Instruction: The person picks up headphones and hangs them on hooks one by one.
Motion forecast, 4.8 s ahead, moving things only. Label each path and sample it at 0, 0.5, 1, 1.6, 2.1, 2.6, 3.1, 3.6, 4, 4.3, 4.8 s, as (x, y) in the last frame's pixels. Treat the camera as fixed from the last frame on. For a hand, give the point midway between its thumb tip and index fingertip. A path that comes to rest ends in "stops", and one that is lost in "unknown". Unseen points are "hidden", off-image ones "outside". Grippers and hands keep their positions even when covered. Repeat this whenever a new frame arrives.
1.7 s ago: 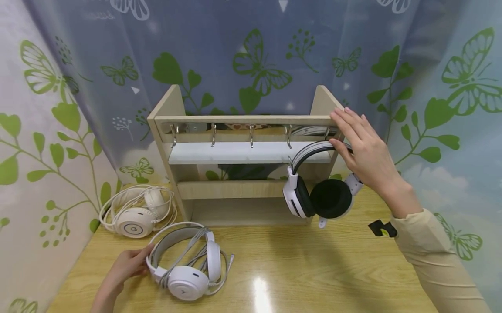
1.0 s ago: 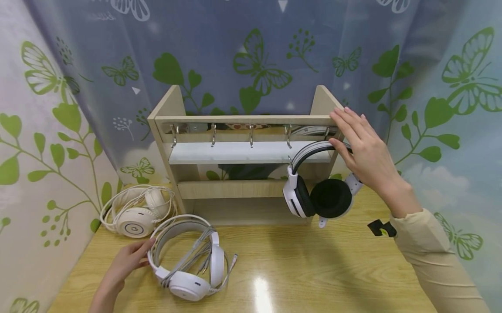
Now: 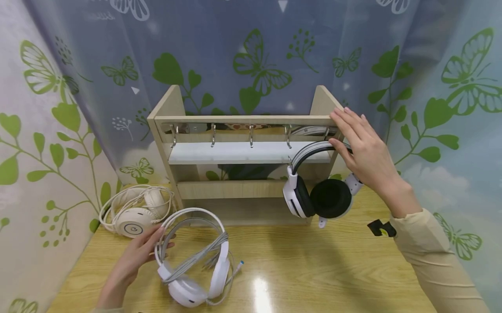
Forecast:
white headphones with gray cable: (194, 257) (200, 257) (202, 256) (205, 252) (206, 244) (211, 233) (218, 227) (221, 222) (223, 218) (224, 214) (228, 210)
left hand: (170, 223) (178, 222) (180, 219) (181, 215) (183, 210) (187, 199) (194, 192) (198, 187) (199, 183) (201, 179) (205, 174)

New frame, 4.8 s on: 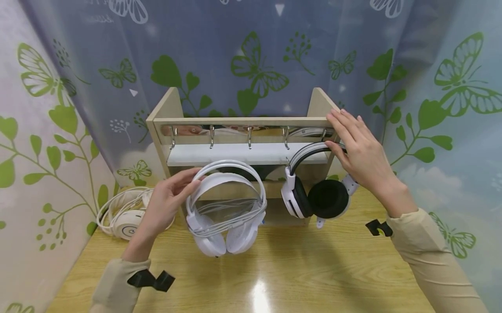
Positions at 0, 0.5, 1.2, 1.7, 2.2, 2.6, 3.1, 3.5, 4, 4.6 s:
white headphones with gray cable: (227, 211) (231, 208) (234, 205) (238, 200) (241, 195) (240, 193) (243, 191) (245, 189) stops
left hand: (204, 176) (208, 172) (212, 168) (215, 162) (217, 158) (217, 157) (220, 156) (221, 157) (222, 160) (221, 162)

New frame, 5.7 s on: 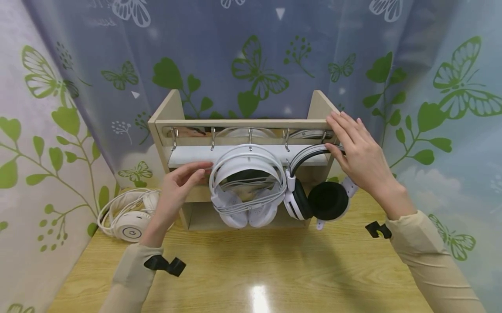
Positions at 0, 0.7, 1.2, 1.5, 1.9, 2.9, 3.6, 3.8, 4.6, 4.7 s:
left hand: (209, 167) (185, 171) (168, 179) (161, 182) (150, 188) (145, 199) (150, 207) (150, 209) (149, 214) (150, 215)

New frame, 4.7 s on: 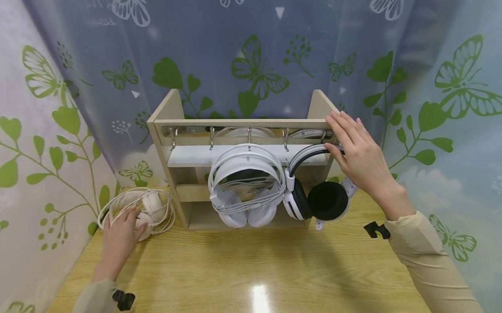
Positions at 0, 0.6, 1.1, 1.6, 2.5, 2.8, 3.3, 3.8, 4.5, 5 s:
cream headphones with white cable: (137, 213) (137, 214) (136, 218) (135, 220) (132, 229) (132, 232) (131, 235) (131, 237) (133, 241) (134, 242)
left hand: (149, 214) (148, 216) (147, 219) (145, 222) (142, 233) (141, 236) (142, 240) (140, 242) (139, 250) (138, 247)

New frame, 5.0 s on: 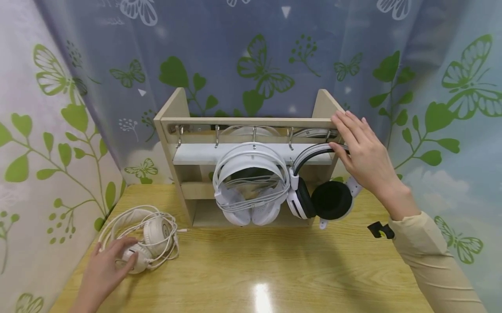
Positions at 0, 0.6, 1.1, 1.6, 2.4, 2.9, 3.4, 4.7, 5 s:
left hand: (143, 242) (127, 221) (110, 217) (101, 228) (107, 237) (107, 236) (108, 229) (118, 215) (118, 216)

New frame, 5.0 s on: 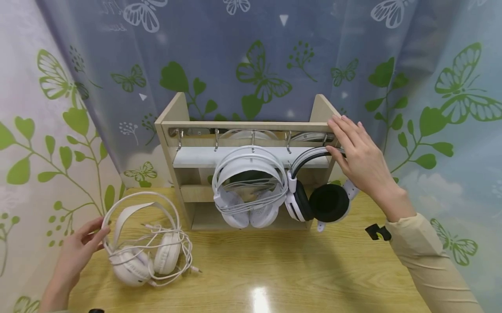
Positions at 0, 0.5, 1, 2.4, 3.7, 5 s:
cream headphones with white cable: (146, 241) (151, 240) (152, 240) (146, 231) (157, 209) (168, 193)
left hand: (118, 218) (123, 217) (126, 217) (118, 209) (130, 186) (141, 170)

